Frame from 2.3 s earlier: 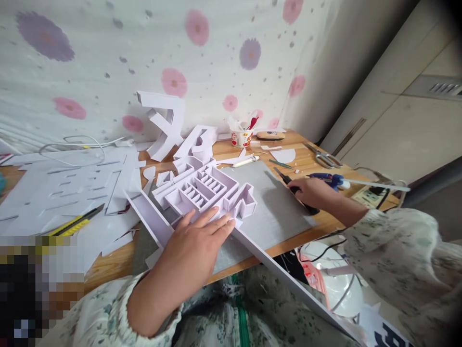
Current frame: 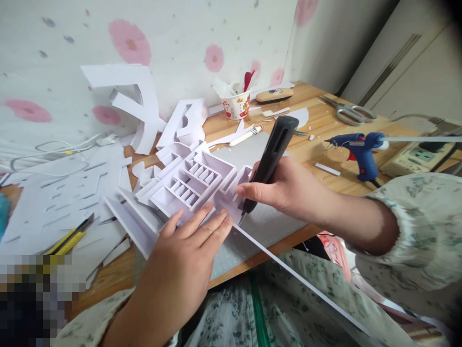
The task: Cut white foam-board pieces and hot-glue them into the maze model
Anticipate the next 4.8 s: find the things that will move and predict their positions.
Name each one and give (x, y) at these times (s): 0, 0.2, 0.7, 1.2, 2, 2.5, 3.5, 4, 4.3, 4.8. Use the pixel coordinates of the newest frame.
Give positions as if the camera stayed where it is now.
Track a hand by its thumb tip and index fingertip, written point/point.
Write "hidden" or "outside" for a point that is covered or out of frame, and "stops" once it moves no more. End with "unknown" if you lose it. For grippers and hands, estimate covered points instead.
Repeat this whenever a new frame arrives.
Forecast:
black utility knife: (269, 162) (273, 154) (306, 172) (275, 196) (275, 196) (275, 196) (275, 196) (275, 196) (275, 196) (310, 194)
long white foam-board strip: (303, 282) (305, 288) (297, 284) (300, 295) outside outside outside outside (258, 310) (258, 226)
left hand: (209, 244)/(233, 225) (208, 245)/(233, 224) (206, 245)/(231, 225) (205, 250)/(231, 229) (184, 332)/(197, 323) outside/(191, 340) outside outside unknown
right hand: (234, 189)/(250, 195) (232, 186)/(253, 194) (277, 167)/(274, 155) (278, 234)/(277, 219) (316, 328)/(287, 305) (308, 332)/(275, 315) (320, 335)/(289, 341) unknown

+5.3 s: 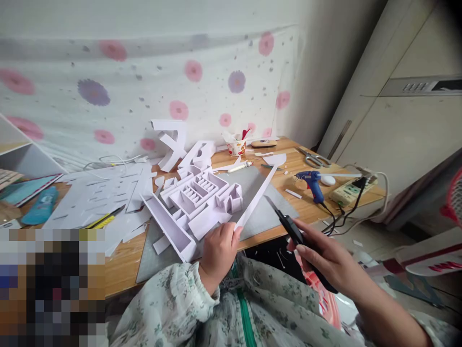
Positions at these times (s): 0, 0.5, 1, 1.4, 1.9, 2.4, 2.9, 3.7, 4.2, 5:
black utility knife: (300, 239) (271, 241) (269, 237) (267, 236) (264, 235) (263, 236) (263, 238) (260, 238) stops
long white foam-board strip: (256, 200) (258, 197) (263, 198) (261, 197) (261, 197) (260, 197) (263, 197) stops
right hand: (296, 243)/(287, 218) (282, 257)/(265, 230) (279, 252)/(259, 227) (276, 250)/(257, 226) (275, 249)/(256, 226) (272, 249)/(255, 226) (275, 253)/(255, 228) (280, 259)/(254, 230) (276, 260)/(253, 233) (276, 261)/(252, 235)

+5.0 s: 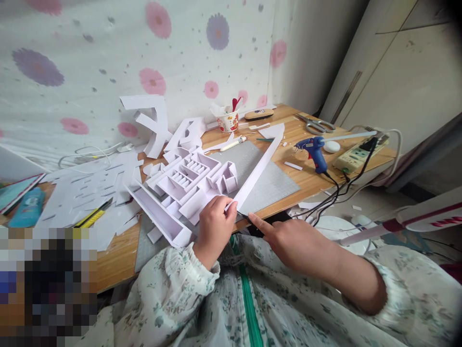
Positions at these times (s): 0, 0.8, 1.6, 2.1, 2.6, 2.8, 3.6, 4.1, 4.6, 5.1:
black utility knife: (253, 221) (268, 215) (282, 174) (262, 171) (249, 176) (249, 176) (258, 165) (262, 201) (241, 254) (241, 252)
long white foam-board strip: (258, 171) (251, 183) (258, 159) stops
small white foam-board rectangle: hidden (234, 225) (231, 241) (230, 239) (231, 240) (231, 250) (216, 253) (218, 242) (219, 251) (219, 253)
left hand: (233, 203)/(234, 208) (229, 207)/(229, 215) (228, 233)/(230, 238) (228, 232)/(230, 227) (226, 228)/(224, 229) (227, 231)/(225, 231) (215, 229)/(220, 239) (214, 229)/(219, 227) (218, 234)/(221, 233) (219, 236)/(221, 234)
right hand: (276, 238)/(249, 215) (251, 217)/(255, 215) (274, 179)/(273, 176) (271, 178)/(265, 163) (233, 234)/(228, 218) (229, 240)/(226, 231) (258, 175)/(259, 166) (265, 210)/(260, 194) (247, 265)/(245, 239) (248, 265)/(247, 240)

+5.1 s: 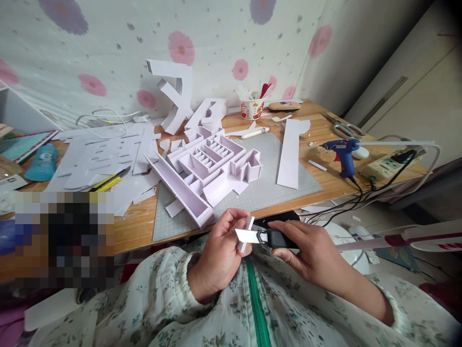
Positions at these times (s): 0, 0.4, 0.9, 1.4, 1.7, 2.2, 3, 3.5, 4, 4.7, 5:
black utility knife: (274, 238) (278, 236) (283, 233) (290, 222) (293, 224) (283, 234) (272, 237) (276, 239) (279, 239) (290, 228) (282, 224)
small white foam-board rectangle: (245, 235) (246, 237) (246, 239) (248, 237) (253, 232) (259, 234) (251, 239) (251, 245) (251, 250) (252, 233) (255, 232)
left hand: (249, 219)/(246, 217) (250, 220)/(248, 218) (250, 219)/(249, 220) (252, 219)/(249, 219) (254, 223)/(248, 216) (251, 224)/(258, 220) (252, 228)/(248, 243) (254, 232)/(250, 246) (253, 237)/(250, 252) (254, 228)/(254, 237) (243, 225)/(253, 228)
right hand: (273, 251)/(269, 228) (275, 249)/(271, 226) (279, 244)/(276, 223) (287, 232)/(282, 219) (277, 232)/(275, 232) (263, 232)/(263, 235) (274, 248)/(269, 237) (277, 254)/(275, 240) (280, 254)/(278, 238) (276, 240)/(275, 239) (258, 242)/(267, 240)

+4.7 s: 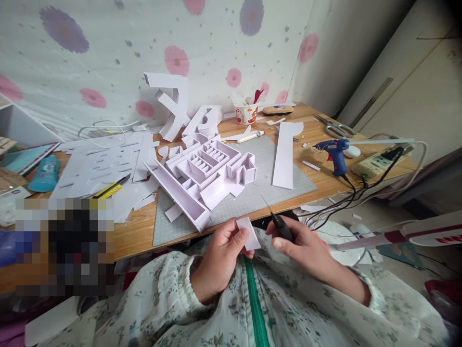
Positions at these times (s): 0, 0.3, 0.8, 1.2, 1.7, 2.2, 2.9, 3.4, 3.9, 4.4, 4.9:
black utility knife: (282, 227) (274, 223) (276, 229) (278, 249) (278, 245) (280, 241) (278, 242) (287, 227) (276, 225) (281, 220) (280, 219)
small white foam-board rectangle: (248, 233) (251, 233) (253, 242) (256, 246) (256, 250) (257, 255) (257, 260) (256, 252) (254, 242) (254, 247) (253, 248)
left hand: (250, 228)/(250, 237) (238, 226)/(249, 229) (255, 261)/(256, 233) (261, 274)/(255, 233) (261, 282)/(255, 234) (264, 287)/(257, 235) (264, 293)/(257, 239) (263, 278)/(254, 237) (259, 267)/(247, 218) (255, 264)/(250, 231) (256, 265)/(251, 231)
right hand: (270, 239)/(271, 239) (254, 241)/(263, 240) (264, 239)/(270, 236) (274, 255)/(283, 257) (279, 250)/(283, 253) (279, 245)/(283, 249) (283, 247)/(284, 249) (270, 238)/(276, 245) (254, 233)/(261, 238) (258, 227)/(261, 231) (258, 229)/(260, 233)

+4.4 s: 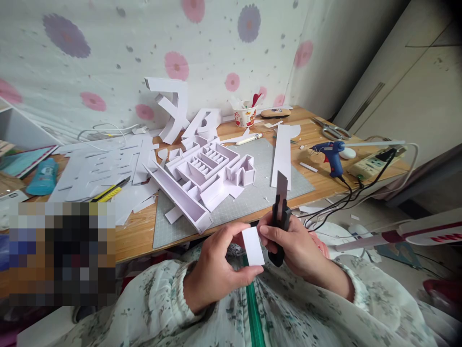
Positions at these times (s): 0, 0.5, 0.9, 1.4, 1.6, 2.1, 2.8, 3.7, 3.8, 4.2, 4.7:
black utility knife: (280, 220) (279, 219) (276, 220) (268, 241) (266, 243) (266, 246) (275, 225) (266, 245) (266, 245) (267, 244) (276, 230)
small white foam-board rectangle: (253, 247) (253, 248) (253, 248) (240, 245) (241, 246) (242, 250) (244, 253) stops
left hand: (255, 264)/(250, 231) (255, 265)/(250, 231) (253, 261)/(251, 231) (239, 267)/(245, 227) (238, 273)/(243, 228) (241, 284)/(245, 232) (248, 286)/(245, 234) (248, 290)/(243, 230) (247, 293)/(244, 231) (248, 297)/(245, 234) (249, 291)/(247, 234)
right hand: (257, 227)/(260, 231) (258, 229)/(259, 232) (257, 231)/(260, 236) (263, 246)/(268, 248) (267, 248)/(268, 250) (271, 251)/(267, 249) (261, 231)/(268, 239) (268, 251)/(265, 251) (270, 251)/(265, 250) (269, 249)/(265, 249) (260, 234)/(266, 241)

